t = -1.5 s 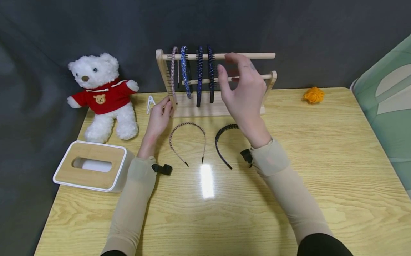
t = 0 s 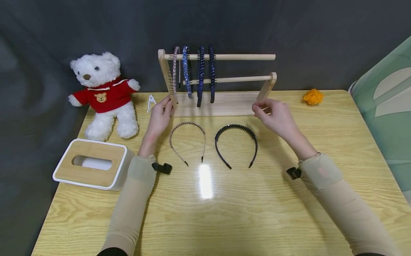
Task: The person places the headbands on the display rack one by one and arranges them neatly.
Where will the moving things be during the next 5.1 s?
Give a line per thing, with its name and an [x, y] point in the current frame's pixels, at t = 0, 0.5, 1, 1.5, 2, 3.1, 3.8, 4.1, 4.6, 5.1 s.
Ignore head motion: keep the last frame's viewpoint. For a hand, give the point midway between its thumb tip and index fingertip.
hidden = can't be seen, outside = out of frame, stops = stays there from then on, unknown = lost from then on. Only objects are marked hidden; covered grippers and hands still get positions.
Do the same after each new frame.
dark toothed beaded headband: [236, 127] [236, 127] [236, 127] [239, 127] [238, 127] [241, 125] [247, 123] [249, 121] [256, 112] [266, 103]
right hand: [258, 106] [253, 117] [250, 126] [249, 130] [249, 130] [253, 130] [259, 129] [263, 129] [271, 124] [281, 118]

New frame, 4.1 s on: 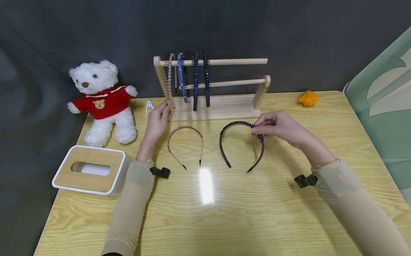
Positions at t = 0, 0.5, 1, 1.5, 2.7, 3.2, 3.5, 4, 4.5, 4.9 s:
dark toothed beaded headband: [241, 123] [247, 115] [257, 105] [267, 94] [284, 74] [289, 65] [290, 60] [289, 55] [287, 50] [283, 45]
right hand: [258, 131] [266, 126] [275, 119] [287, 110] [304, 94] [308, 87] [309, 84] [306, 79] [303, 74] [298, 69]

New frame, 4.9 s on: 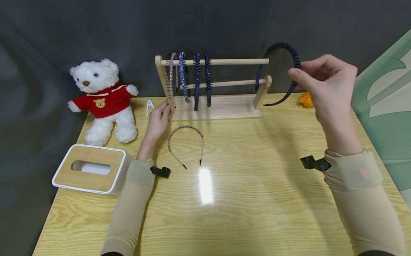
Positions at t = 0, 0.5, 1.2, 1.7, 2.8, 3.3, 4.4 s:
dark toothed beaded headband: [284, 46] [280, 42] [273, 37] [265, 37] [239, 42] [231, 49] [222, 54]
right hand: [300, 70] [294, 68] [285, 62] [276, 61] [245, 64] [236, 68] [226, 72]

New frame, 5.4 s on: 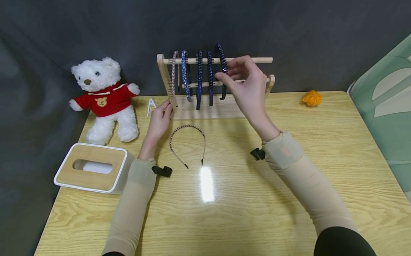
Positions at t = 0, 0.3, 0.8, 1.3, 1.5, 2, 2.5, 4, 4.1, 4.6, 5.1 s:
dark toothed beaded headband: [222, 54] [223, 59] [224, 61] stops
right hand: [227, 69] [229, 68] [238, 68] [238, 72] [230, 79] [207, 106] [192, 126] [191, 130] [191, 130] [192, 127] [194, 125]

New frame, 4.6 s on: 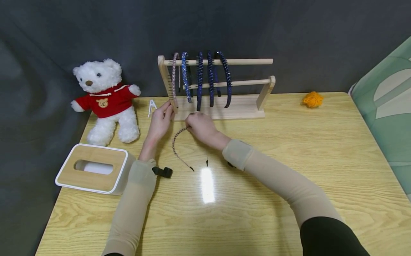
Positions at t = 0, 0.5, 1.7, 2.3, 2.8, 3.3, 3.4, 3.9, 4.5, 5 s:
thin pink beaded headband: [186, 128] [187, 128] [197, 132] [222, 124] [247, 114] [270, 96] [275, 92] [286, 78] [296, 61] [304, 49]
right hand: [193, 128] [195, 126] [204, 134] [230, 127] [256, 117] [283, 99] [287, 97] [301, 84] [311, 69] [320, 57]

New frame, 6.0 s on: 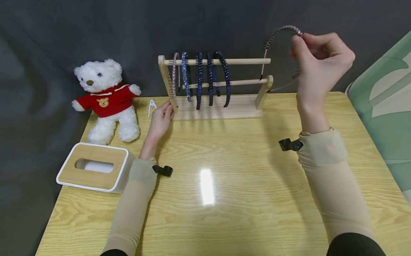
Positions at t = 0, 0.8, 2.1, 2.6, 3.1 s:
thin pink beaded headband: [292, 28] [257, 27] [234, 47] [235, 50] [235, 53]
right hand: [304, 37] [267, 35] [241, 54] [239, 58] [238, 57]

